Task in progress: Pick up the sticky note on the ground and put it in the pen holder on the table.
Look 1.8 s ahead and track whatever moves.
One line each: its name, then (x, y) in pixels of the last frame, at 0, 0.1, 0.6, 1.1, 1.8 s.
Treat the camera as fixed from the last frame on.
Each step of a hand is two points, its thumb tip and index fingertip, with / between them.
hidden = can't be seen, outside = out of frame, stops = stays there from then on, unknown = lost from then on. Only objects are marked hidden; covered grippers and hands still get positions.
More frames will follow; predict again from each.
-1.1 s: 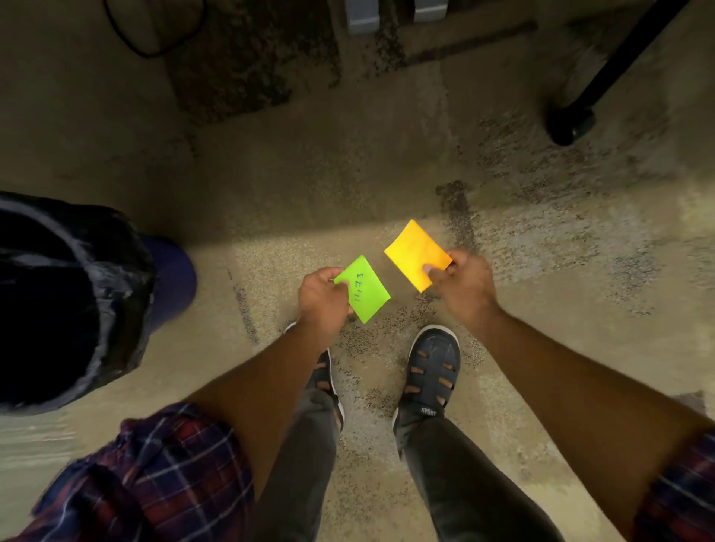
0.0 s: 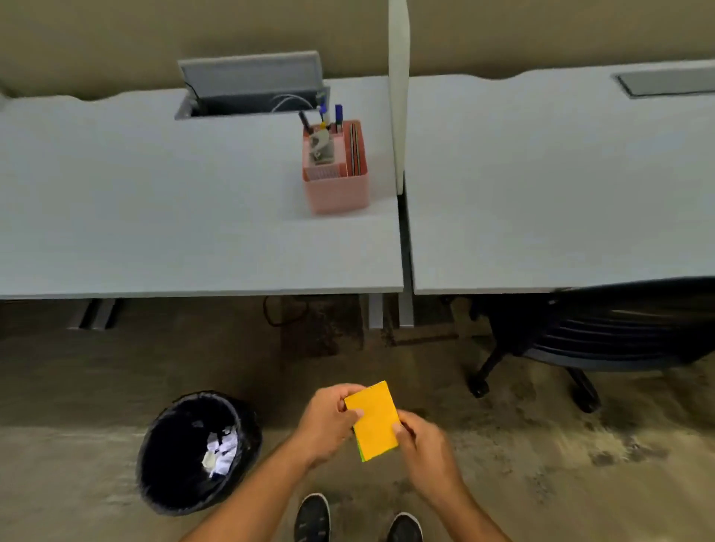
orange sticky note: (374, 420) (375, 415) (352, 315) (306, 129) (319, 153)
left hand: (356, 413)/(366, 397) (357, 405)/(368, 389) (334, 283)/(349, 282) (280, 109)/(286, 107) (303, 135)/(302, 137)
right hand: (397, 423)/(386, 417) (399, 415)/(390, 409) (366, 291)/(365, 288) (323, 112)/(323, 116) (331, 139)/(337, 141)

